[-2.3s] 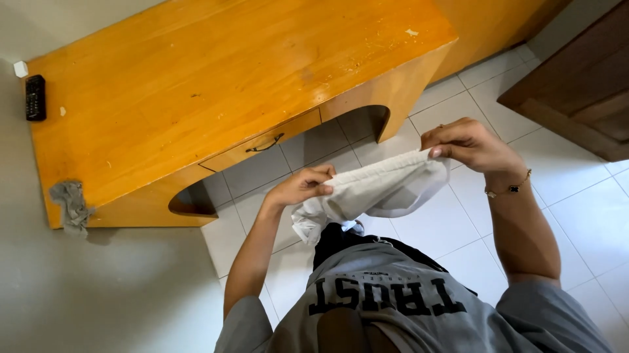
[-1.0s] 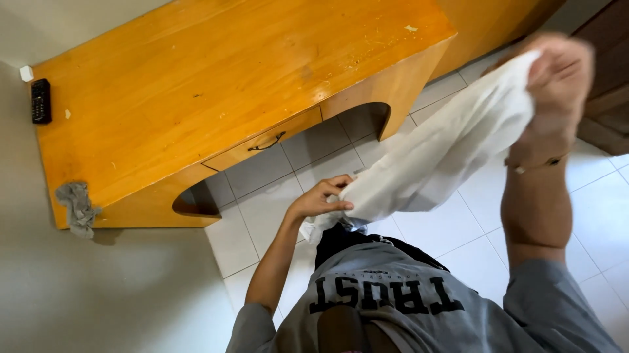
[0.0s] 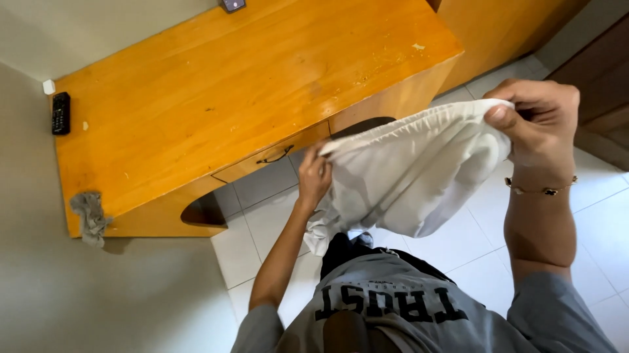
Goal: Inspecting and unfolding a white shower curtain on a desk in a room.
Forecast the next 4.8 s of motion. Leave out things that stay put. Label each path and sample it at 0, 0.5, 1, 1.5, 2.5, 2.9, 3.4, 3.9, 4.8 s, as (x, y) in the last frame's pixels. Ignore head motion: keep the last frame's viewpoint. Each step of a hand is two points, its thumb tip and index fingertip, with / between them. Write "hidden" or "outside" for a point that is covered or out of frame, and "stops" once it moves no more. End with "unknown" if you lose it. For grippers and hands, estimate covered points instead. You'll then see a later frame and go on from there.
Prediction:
white shower curtain: (411, 171) (403, 173) (393, 159) (361, 137) (295, 141) (302, 141) (322, 155) (362, 163) (414, 145)
left hand: (329, 161)/(331, 157) (335, 186)/(340, 176) (309, 198)/(313, 195) (304, 184)/(308, 175) (260, 143)/(257, 136) (256, 151)/(254, 148) (253, 156)/(253, 158) (271, 169)/(274, 169) (320, 166)/(318, 161)
right hand: (482, 110)/(478, 118) (457, 100)/(451, 111) (454, 80)/(449, 89) (383, 60)/(385, 70) (293, 90)/(296, 90) (307, 85)/(310, 84) (342, 103)/(344, 102) (422, 88)/(419, 88) (516, 37)/(511, 46)

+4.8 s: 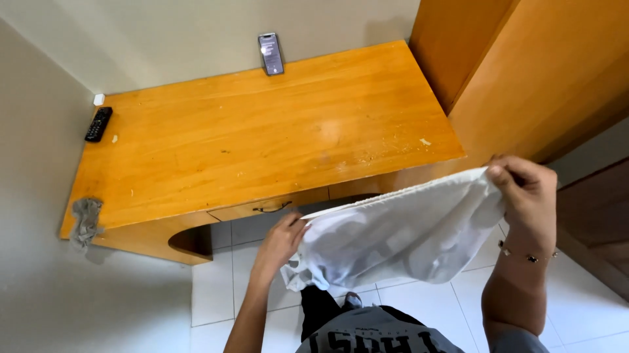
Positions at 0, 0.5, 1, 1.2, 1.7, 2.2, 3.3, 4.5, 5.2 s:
white shower curtain: (393, 235) (403, 251) (411, 243) (408, 239) (391, 240) (373, 244) (388, 247) (394, 246) (369, 254)
left hand: (306, 230)/(306, 224) (327, 246)/(325, 237) (316, 242)/(318, 237) (309, 239)/(312, 234) (296, 230)/(297, 225) (273, 214)/(276, 213) (306, 229)/(303, 235) (348, 226)/(348, 220) (322, 209)/(319, 213)
right hand: (492, 168)/(489, 173) (469, 204)/(470, 206) (502, 167)/(499, 176) (504, 163)/(505, 181) (484, 179)/(492, 183) (462, 211)/(460, 200) (517, 178)/(501, 199) (445, 211)/(431, 201) (399, 242)/(401, 238)

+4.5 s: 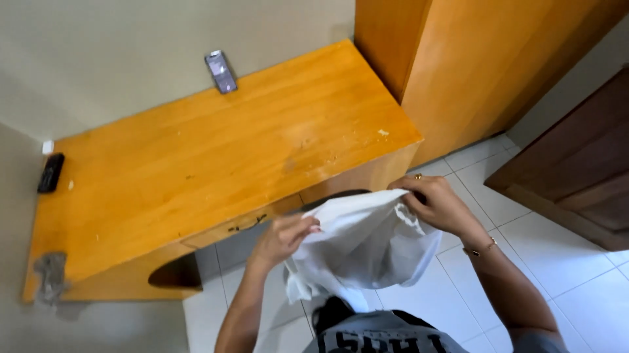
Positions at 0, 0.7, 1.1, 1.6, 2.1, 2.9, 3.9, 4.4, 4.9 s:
white shower curtain: (362, 240) (342, 252) (339, 256) (336, 251) (359, 219) (378, 211) (379, 216) (381, 217) (386, 217)
left hand: (315, 229)/(315, 223) (289, 218)/(288, 222) (294, 231)/(293, 228) (288, 224)/(282, 219) (247, 198)/(241, 191) (242, 229)/(244, 230) (255, 219)/(257, 212) (254, 234)/(259, 221) (269, 232)/(261, 213)
right hand: (403, 197)/(389, 190) (368, 235)/(370, 230) (372, 237)/(393, 238) (338, 203)/(353, 214) (466, 148)/(460, 175) (473, 155)/(470, 141) (479, 165)/(471, 151) (478, 162)/(467, 149) (488, 166)/(478, 152)

